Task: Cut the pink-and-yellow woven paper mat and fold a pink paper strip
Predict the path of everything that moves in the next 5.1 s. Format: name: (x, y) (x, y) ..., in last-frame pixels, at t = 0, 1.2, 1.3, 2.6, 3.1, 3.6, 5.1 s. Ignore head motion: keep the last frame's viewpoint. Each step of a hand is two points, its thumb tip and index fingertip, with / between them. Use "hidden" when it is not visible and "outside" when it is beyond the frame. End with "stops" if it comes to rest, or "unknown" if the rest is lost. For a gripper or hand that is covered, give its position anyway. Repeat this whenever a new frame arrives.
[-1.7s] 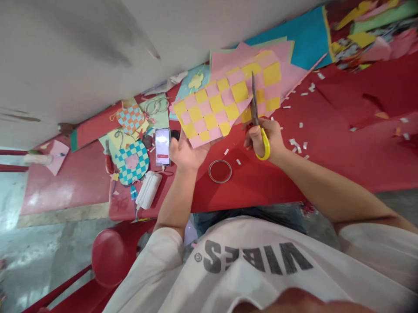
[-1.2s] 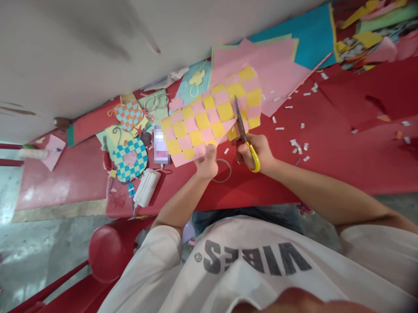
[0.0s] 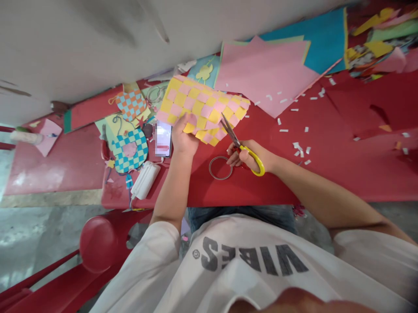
pink-and-yellow woven paper mat: (202, 108) (209, 113) (209, 114) (207, 117) (207, 116) (201, 127) (201, 120)
left hand: (181, 107)/(186, 98) (196, 115)/(195, 107) (196, 115)/(195, 106) (199, 121)/(197, 111) (164, 107)/(183, 97) (168, 112)/(185, 108) (184, 120)/(182, 102)
right hand: (239, 154)/(231, 156) (236, 147)/(236, 156) (235, 147)/(237, 156) (234, 150)/(237, 159) (232, 150)/(240, 157) (238, 168)/(247, 162) (248, 152)/(244, 163)

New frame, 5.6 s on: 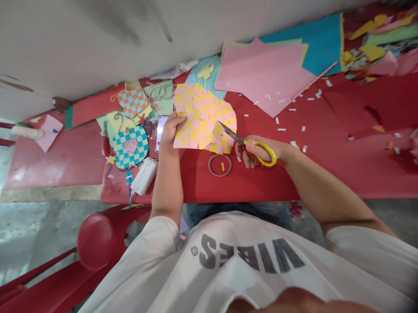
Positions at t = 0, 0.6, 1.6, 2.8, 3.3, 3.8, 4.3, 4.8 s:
pink-and-yellow woven paper mat: (204, 119) (204, 110) (214, 110) hidden hidden (208, 128) (208, 122) (215, 126)
scissors with yellow and red handles: (243, 143) (242, 140) (244, 136) (239, 155) (240, 156) (239, 150) (240, 146) (240, 145)
left hand: (186, 116)/(186, 104) (162, 108)/(198, 103) (195, 119)/(206, 111) unknown
right hand: (246, 144)/(243, 160) (245, 142)/(239, 156) (240, 142)/(239, 151) (237, 172)/(245, 168) (236, 172)/(241, 167) (237, 167)/(250, 167) (237, 159)/(247, 161) (233, 156)/(244, 160)

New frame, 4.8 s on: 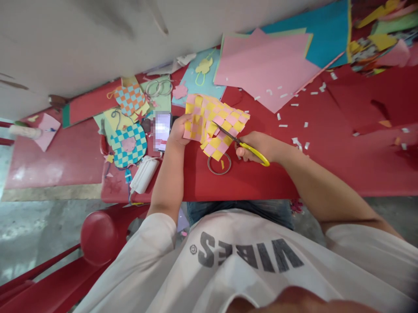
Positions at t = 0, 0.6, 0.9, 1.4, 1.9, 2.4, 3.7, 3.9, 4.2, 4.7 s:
pink-and-yellow woven paper mat: (214, 123) (216, 122) (216, 122) (217, 122) (216, 123) (217, 122) (218, 122) (217, 122) (215, 121) (212, 114)
left hand: (193, 113)/(199, 112) (197, 115)/(200, 114) (197, 115)/(199, 114) (198, 114)/(200, 113) (198, 114)/(200, 113) (198, 110)/(204, 110) (204, 116)/(205, 114) (204, 117)/(206, 114) (205, 120)/(206, 114) (200, 118)/(200, 111)
right hand: (232, 154)/(244, 157) (234, 156)/(245, 157) (234, 156)/(246, 157) (234, 156)/(245, 157) (233, 155)/(243, 157) (230, 156)/(245, 156) (231, 160)/(241, 156) (231, 158)/(241, 156) (235, 154)/(242, 154) (239, 148)/(243, 154)

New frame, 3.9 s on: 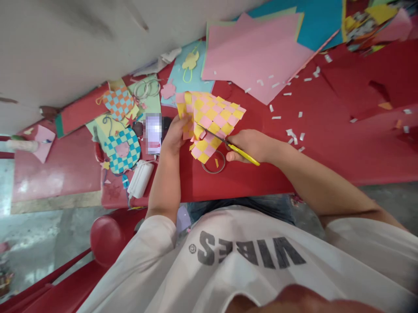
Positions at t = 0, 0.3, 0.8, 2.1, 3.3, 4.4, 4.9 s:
pink-and-yellow woven paper mat: (208, 120) (206, 119) (201, 112) (197, 109) (200, 112) (196, 107) (205, 113)
scissors with yellow and red handles: (227, 143) (229, 140) (230, 137) (230, 139) (244, 124) (232, 120) (254, 105)
left hand: (192, 116)/(195, 113) (194, 119)/(195, 113) (189, 118)/(189, 110) (146, 112)/(167, 110) (186, 115)/(180, 99) (169, 112)/(171, 103) (185, 116)/(181, 98)
right hand: (222, 158)/(235, 153) (225, 153)/(235, 151) (228, 147)/(235, 151) (224, 155)/(239, 151) (238, 123)/(238, 119) (230, 129)/(227, 128) (239, 103)/(243, 112)

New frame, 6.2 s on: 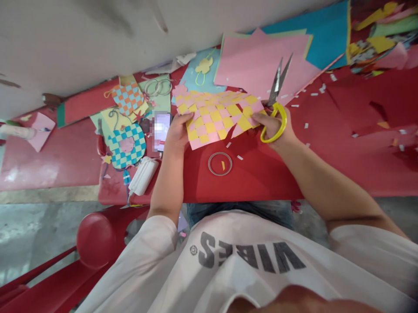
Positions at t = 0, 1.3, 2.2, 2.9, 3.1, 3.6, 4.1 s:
pink-and-yellow woven paper mat: (217, 114) (223, 116) (190, 104) (199, 104) (199, 101) (192, 87) (189, 100)
scissors with yellow and red handles: (272, 103) (270, 103) (240, 140) (246, 136) (249, 133) stops
left hand: (195, 114)/(196, 102) (206, 119)/(208, 106) (191, 109)/(184, 94) (197, 112)/(193, 98) (199, 112)/(198, 100) (193, 114)/(189, 101) (188, 106)/(188, 95)
right hand: (251, 111)/(257, 108) (248, 115)/(254, 109) (261, 123)/(229, 152) (259, 114)/(233, 137) (262, 113)/(238, 135) (272, 112)/(239, 146) (273, 111)/(238, 145)

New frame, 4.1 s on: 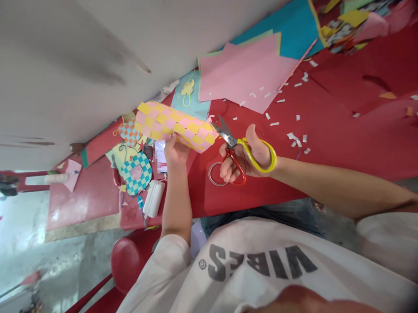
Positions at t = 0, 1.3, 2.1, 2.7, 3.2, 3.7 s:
scissors with yellow and red handles: (234, 144) (231, 149) (230, 151) (230, 151) (228, 155) (232, 151)
left hand: (176, 131)/(175, 121) (166, 131)/(175, 121) (173, 138)/(177, 123) (171, 139)/(176, 124) (170, 137)/(177, 125) (175, 139)/(184, 128)
right hand: (249, 119)/(226, 157) (239, 147)/(224, 160) (232, 155)/(225, 162) (230, 147)/(227, 163) (234, 157)/(227, 167) (243, 142)/(226, 163)

